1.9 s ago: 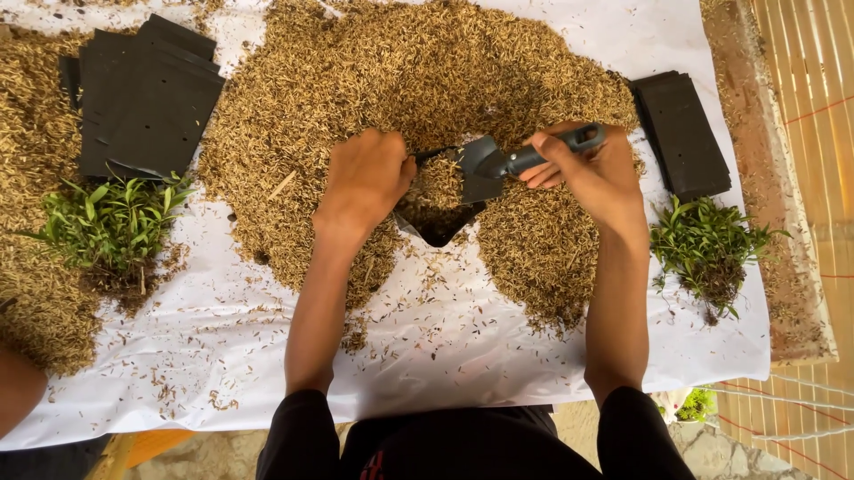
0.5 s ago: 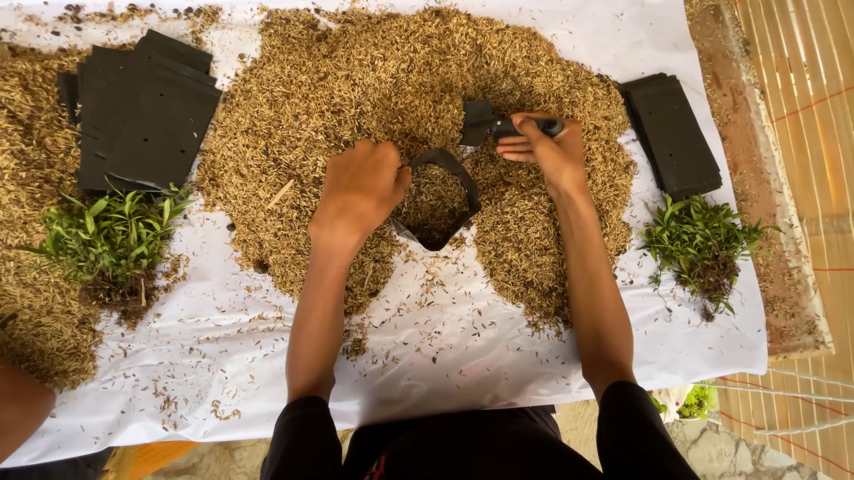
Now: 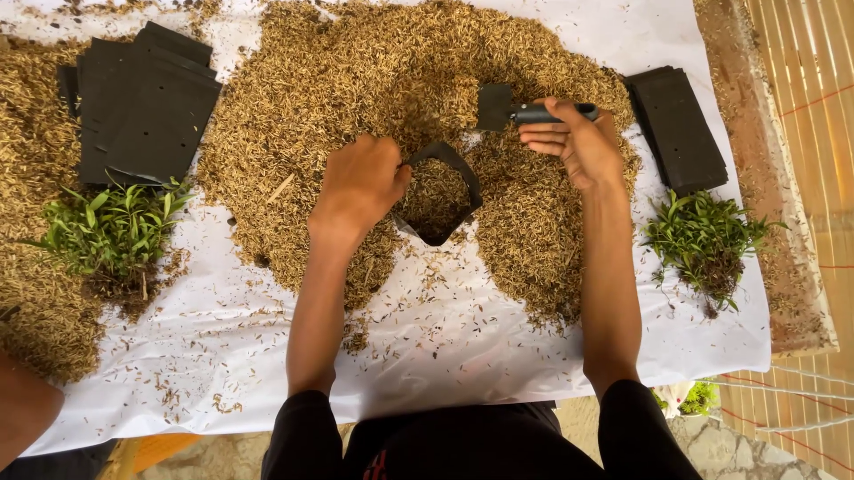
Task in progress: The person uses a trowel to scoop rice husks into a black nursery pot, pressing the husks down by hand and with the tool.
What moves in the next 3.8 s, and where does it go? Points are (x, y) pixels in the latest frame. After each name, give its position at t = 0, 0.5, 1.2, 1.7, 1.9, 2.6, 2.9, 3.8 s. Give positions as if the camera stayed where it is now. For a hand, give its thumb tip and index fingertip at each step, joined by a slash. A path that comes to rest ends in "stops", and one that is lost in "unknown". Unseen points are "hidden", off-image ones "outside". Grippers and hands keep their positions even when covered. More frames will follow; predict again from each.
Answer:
right hand: (547, 105)/(537, 106) (590, 115)/(570, 119) (536, 146)/(527, 152) (497, 189)/(493, 196) (491, 182)/(493, 194) (470, 155)/(476, 179) (499, 151)/(501, 173) (498, 156)/(499, 171)

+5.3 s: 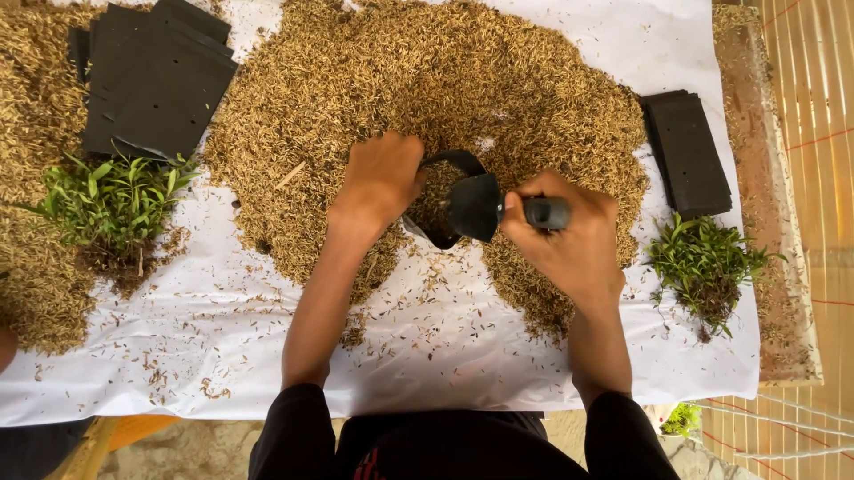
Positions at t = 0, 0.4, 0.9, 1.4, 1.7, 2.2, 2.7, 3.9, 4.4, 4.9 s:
left hand: (419, 187)/(409, 178) (417, 186)/(409, 178) (417, 183)/(410, 173) (415, 172)/(407, 167) (415, 180)/(404, 171) (406, 180)/(395, 173) (412, 173)/(401, 175) (430, 157)/(430, 165) (430, 167)/(426, 164) (432, 177)/(418, 174)
right hand: (516, 195)/(519, 215) (532, 175)/(538, 196) (535, 164)/(538, 181) (490, 183)/(494, 182) (498, 188)/(498, 180) (468, 220)/(458, 209) (482, 224)/(478, 217) (490, 200)/(491, 202) (660, 107)/(646, 107) (548, 113)/(536, 112)

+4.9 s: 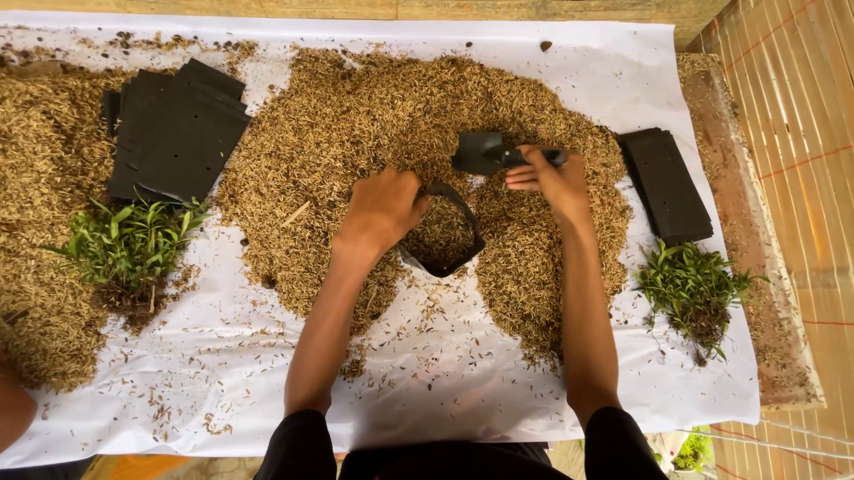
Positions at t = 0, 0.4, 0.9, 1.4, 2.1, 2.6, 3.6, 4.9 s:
left hand: (423, 213)/(411, 210) (425, 213)/(407, 217) (414, 220)/(400, 219) (408, 211)/(396, 212) (406, 205)/(396, 210) (402, 208)/(395, 213) (411, 212)/(400, 221) (409, 209)/(398, 214)
right hand: (525, 152)/(515, 152) (531, 143)/(516, 149) (568, 135)/(550, 142) (565, 161)/(539, 168) (516, 194)/(508, 192) (547, 192)/(536, 185) (525, 147)/(514, 150) (526, 189)/(514, 190)

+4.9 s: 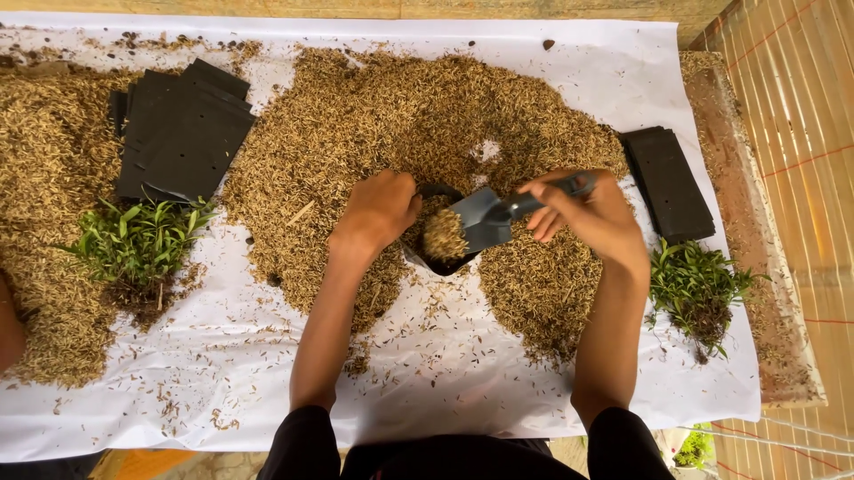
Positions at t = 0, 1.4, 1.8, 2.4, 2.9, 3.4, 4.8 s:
left hand: (416, 208)/(405, 212) (405, 252)/(388, 217) (413, 252)/(398, 216) (404, 235)/(401, 198) (407, 247)/(405, 214) (457, 282)/(408, 226) (443, 274)/(401, 227)
right hand: (533, 189)/(520, 190) (496, 262)/(490, 253) (595, 160)/(585, 150) (526, 149)/(514, 153) (518, 184)/(510, 162) (505, 197)/(486, 164) (505, 187)/(495, 165)

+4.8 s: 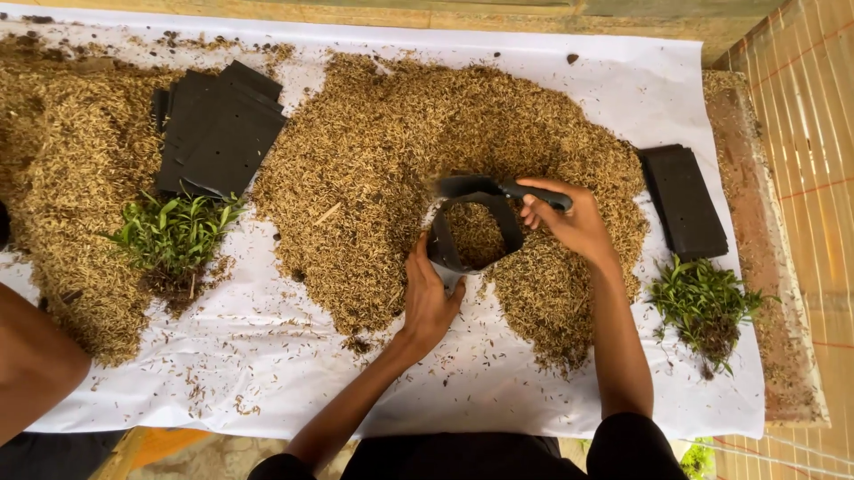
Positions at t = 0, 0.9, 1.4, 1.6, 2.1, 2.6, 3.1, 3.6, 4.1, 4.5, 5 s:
left hand: (461, 282)/(424, 235) (428, 214)/(423, 185) (450, 224)/(445, 192) (446, 219)/(446, 189) (449, 221)/(460, 203) (447, 224)/(458, 194) (450, 227)/(459, 198) (456, 225)/(460, 196) (455, 223)/(460, 201) (450, 223)/(458, 202) (451, 218)/(462, 195)
right hand: (526, 203)/(518, 182) (593, 155)/(574, 164) (564, 147)/(560, 150) (573, 151)/(568, 154) (594, 157)/(581, 158) (565, 196)/(564, 194) (591, 159)/(595, 147) (552, 159)/(545, 169) (551, 155)/(542, 161) (597, 166)/(578, 169) (549, 199)/(547, 201)

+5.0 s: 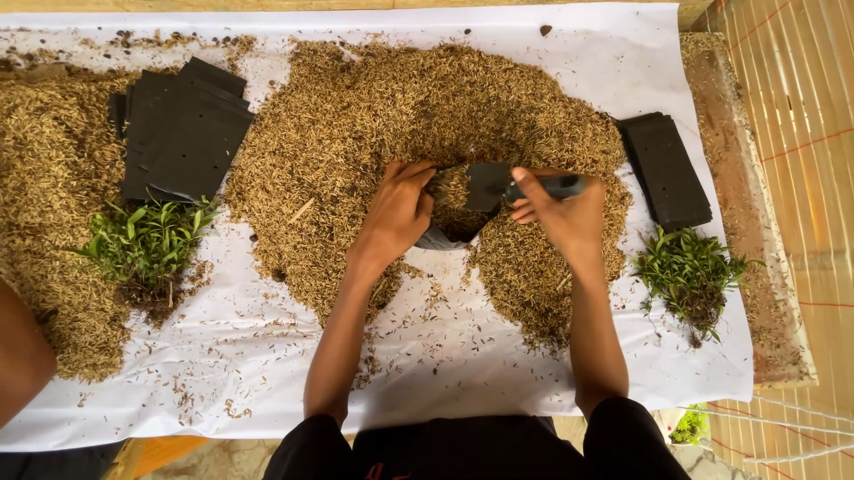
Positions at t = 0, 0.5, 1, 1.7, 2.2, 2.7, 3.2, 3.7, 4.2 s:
left hand: (422, 202)/(433, 178) (422, 204)/(430, 175) (425, 206)/(431, 175) (436, 202)/(440, 178) (438, 203)/(439, 180) (432, 203)/(437, 177) (421, 213)/(435, 178) (418, 221)/(436, 177) (422, 220)/(435, 174)
right hand: (519, 175)/(518, 178) (472, 211)/(474, 205) (475, 227)/(473, 220) (545, 136)/(546, 126) (502, 134)/(496, 141) (521, 138)/(512, 143) (562, 169)/(545, 172) (523, 184)/(514, 187) (524, 188)/(517, 189)

